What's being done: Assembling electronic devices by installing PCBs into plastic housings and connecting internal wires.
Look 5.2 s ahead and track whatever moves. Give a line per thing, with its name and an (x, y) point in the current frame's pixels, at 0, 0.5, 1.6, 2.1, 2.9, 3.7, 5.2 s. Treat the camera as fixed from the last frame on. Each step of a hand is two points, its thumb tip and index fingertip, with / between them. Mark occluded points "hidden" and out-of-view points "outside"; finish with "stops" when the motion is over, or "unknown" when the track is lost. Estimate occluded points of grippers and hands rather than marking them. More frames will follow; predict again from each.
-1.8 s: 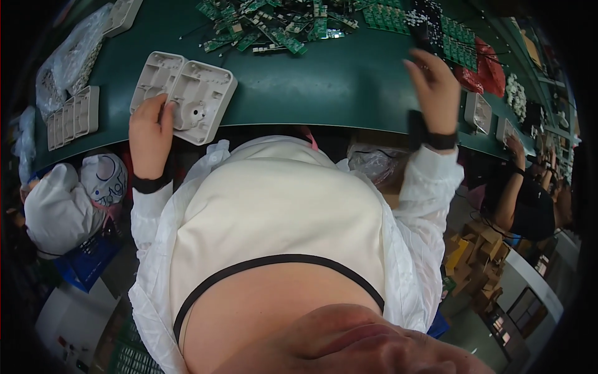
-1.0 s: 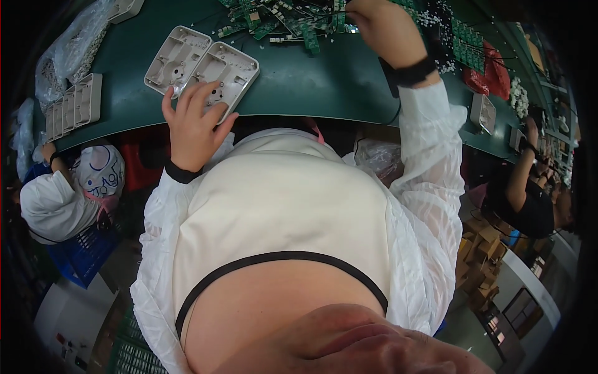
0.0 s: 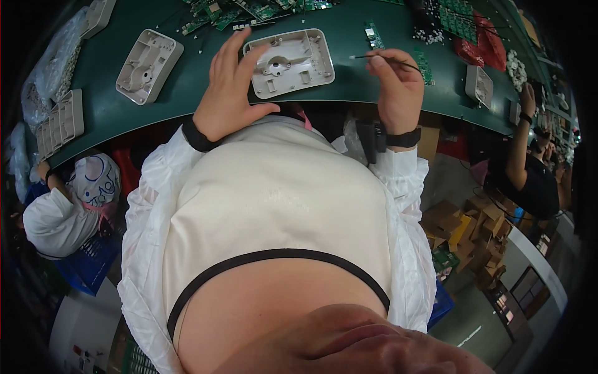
white plastic housing: (290, 63) (305, 59) (312, 61) (305, 60) (306, 59) (304, 60) (484, 87)
small green circuit board with wire: (422, 67) (374, 59) (353, 52) (340, 46) (306, 101) (300, 105) hidden
left hand: (273, 98)/(270, 50) (291, 101)/(277, 27) (289, 96)/(288, 30) (287, 98)/(282, 29) (285, 97)/(278, 34) (286, 96)/(274, 32) (146, 99)/(130, 75)
right hand: (376, 61)/(376, 50) (315, 73)/(316, 65) (351, 68)/(363, 57) (343, 57)/(348, 45) (309, 111)/(311, 102) (304, 94)/(304, 83) (481, 97)/(481, 91)

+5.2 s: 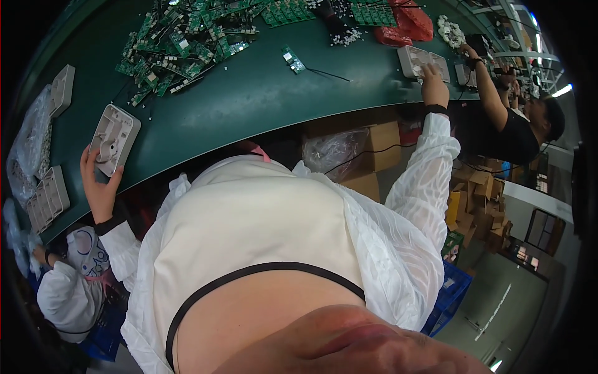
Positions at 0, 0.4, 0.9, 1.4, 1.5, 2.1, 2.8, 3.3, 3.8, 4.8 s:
white plastic housing: (114, 140) (215, 112) (250, 97) (254, 100) (256, 101) (258, 103) (259, 100) (259, 100) (260, 101) (255, 100)
small green circuit board with wire: (293, 61) (293, 61) (339, 71) (295, 87) (292, 87) (282, 87) (291, 80) (291, 92) (270, 111) (263, 135)
left hand: (116, 169)/(99, 149) (200, 152)/(189, 109) (241, 132)/(230, 85) (250, 136)/(224, 77) (252, 139)/(228, 80) (254, 140)/(233, 80) (251, 136)/(235, 75) (253, 138)/(234, 76) (254, 139)/(234, 79) (248, 136)/(233, 77)
right hand: (420, 73)/(418, 68) (340, 79)/(338, 70) (310, 84)/(309, 80) (265, 109)/(259, 105) (266, 110)/(258, 106) (261, 117)/(255, 113) (288, 89)/(291, 80) (291, 99)/(297, 88) (273, 122)/(273, 109) (272, 142)/(268, 135)

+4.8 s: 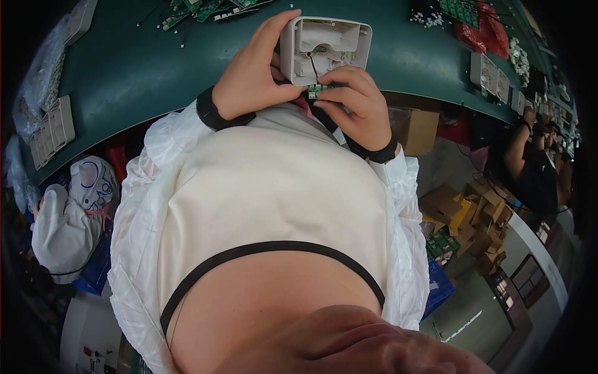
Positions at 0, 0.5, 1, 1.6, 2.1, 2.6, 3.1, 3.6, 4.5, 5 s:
white plastic housing: (325, 51) (320, 49) (380, 51) (467, 63) (481, 69) stops
white plastic housing: (80, 20) (80, 20) (80, 20) (81, 18) (196, 22) (278, 49) (284, 48) (283, 49) (284, 53) (287, 55)
small green circuit board with wire: (319, 92) (309, 91) (370, 88) hidden hidden hidden hidden hidden hidden hidden
small green circuit board with wire: hidden hidden hidden hidden hidden hidden hidden outside (379, 44) (408, 39)
left hand: (300, 88)/(299, 18) (297, 87)/(288, 16) (138, 12)/outside (83, 34)/(74, 37) (162, 90)/(151, 71) (245, 91)/(244, 79) (250, 90)/(251, 52) (259, 88)/(247, 22) (263, 96)/(249, 28) (271, 97)/(254, 28)
right hand: (326, 102)/(326, 94) (320, 85)/(319, 75) (387, 90)/(380, 81) (466, 82)/(465, 78) (449, 34)/(451, 28) outside outside outside (403, 62)/(411, 51) (400, 55)/(395, 50)

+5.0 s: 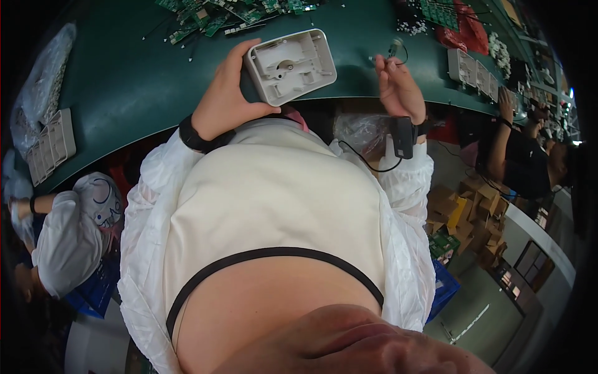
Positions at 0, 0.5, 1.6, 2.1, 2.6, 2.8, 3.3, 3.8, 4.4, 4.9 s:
white plastic housing: (291, 67) (296, 65) (293, 63) (294, 62) (296, 63) (295, 61) (294, 57) (338, 62) (441, 59) (460, 64)
small green circuit board with wire: (395, 48) (349, 51) (326, 53) (338, 58) (309, 88) (309, 101) (297, 100) (324, 107) hidden hidden
left hand: (275, 108)/(259, 43) (283, 108)/(269, 36) (280, 108)/(267, 38) (278, 108)/(262, 40) (282, 105)/(264, 40) (282, 104)/(262, 38) (277, 102)/(257, 39) (296, 102)/(292, 34) (332, 2)/outside outside
right hand: (389, 63)/(385, 59) (306, 73)/(305, 64) (332, 59)/(337, 46) (336, 64)/(343, 54) (312, 99)/(313, 82) (314, 106)/(308, 94) (304, 99)/(305, 88) (341, 104)/(333, 96) (439, 78)/(436, 73) (459, 81)/(456, 76)

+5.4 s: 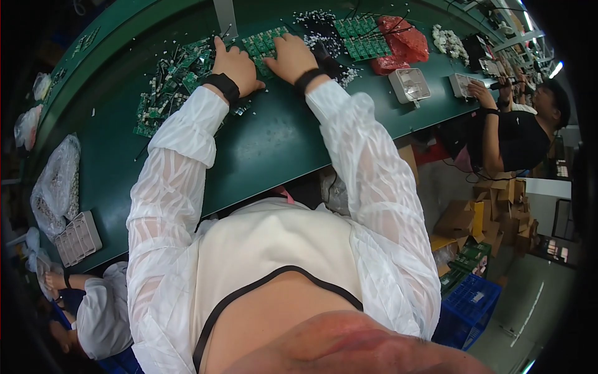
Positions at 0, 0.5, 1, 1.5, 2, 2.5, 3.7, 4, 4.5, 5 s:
green circuit board panel: (265, 50) (270, 21) (296, 120) (296, 129) (288, 135) (284, 137) (280, 142) stops
bundle of black wires with white connectors: (331, 63) (331, 63) (331, 63) (329, 57) (366, 54) (414, 38) (408, 33) stops
left hand: (260, 86)/(244, 68) (258, 85)/(242, 68) (259, 79)/(259, 64) (281, 166)/(289, 136) (269, 168)/(276, 145) (267, 173)/(272, 150) (270, 181)/(274, 155) stops
right hand: (264, 63)/(274, 43) (259, 48)/(289, 22) (312, 144)/(292, 100) (327, 73)/(334, 57) (361, 67)/(371, 51) (406, 36)/(417, 36) (300, 39)/(311, 35) (304, 34)/(311, 29) (311, 32)/(319, 29) (333, 25)/(333, 29)

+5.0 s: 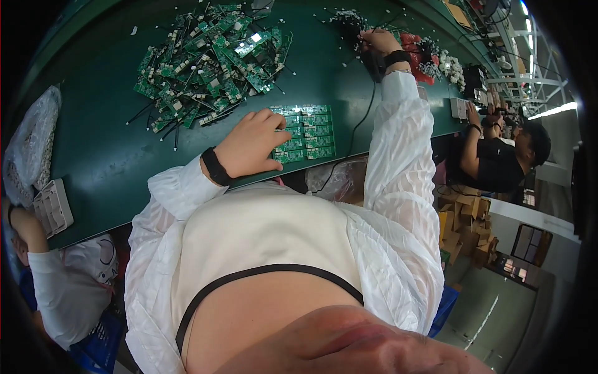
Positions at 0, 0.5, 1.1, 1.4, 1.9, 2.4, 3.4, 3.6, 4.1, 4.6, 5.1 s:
small bunch of black wires: (364, 41) (363, 75) (290, 93) (278, 86) (288, 103) (275, 112) (313, 145) (312, 146) (310, 148) (309, 144) (309, 150)
black wire with white connectors: hidden hidden (322, 100) (318, 105) (341, 121) (359, 134) (346, 107) (347, 107) (338, 93) (333, 102) (333, 102)
left hand: (276, 166)/(288, 138) (307, 140)/(310, 107) (294, 89)/(300, 101) (283, 92)/(285, 108) (286, 117)/(283, 123) (270, 122)/(272, 136) (304, 153)/(299, 149) (303, 153)/(297, 148) (300, 153)/(293, 150) (302, 150)/(296, 147) (295, 155)/(291, 151)
right hand: (363, 30)/(360, 32) (361, 62)/(358, 62) (297, 92)/(297, 81) (327, 93)/(320, 86) (323, 120)/(322, 114) (339, 120)/(336, 113) (326, 105)/(327, 101) (326, 105)/(327, 101) (327, 103)/(329, 99) (339, 116)/(340, 110) (321, 155)/(319, 148)

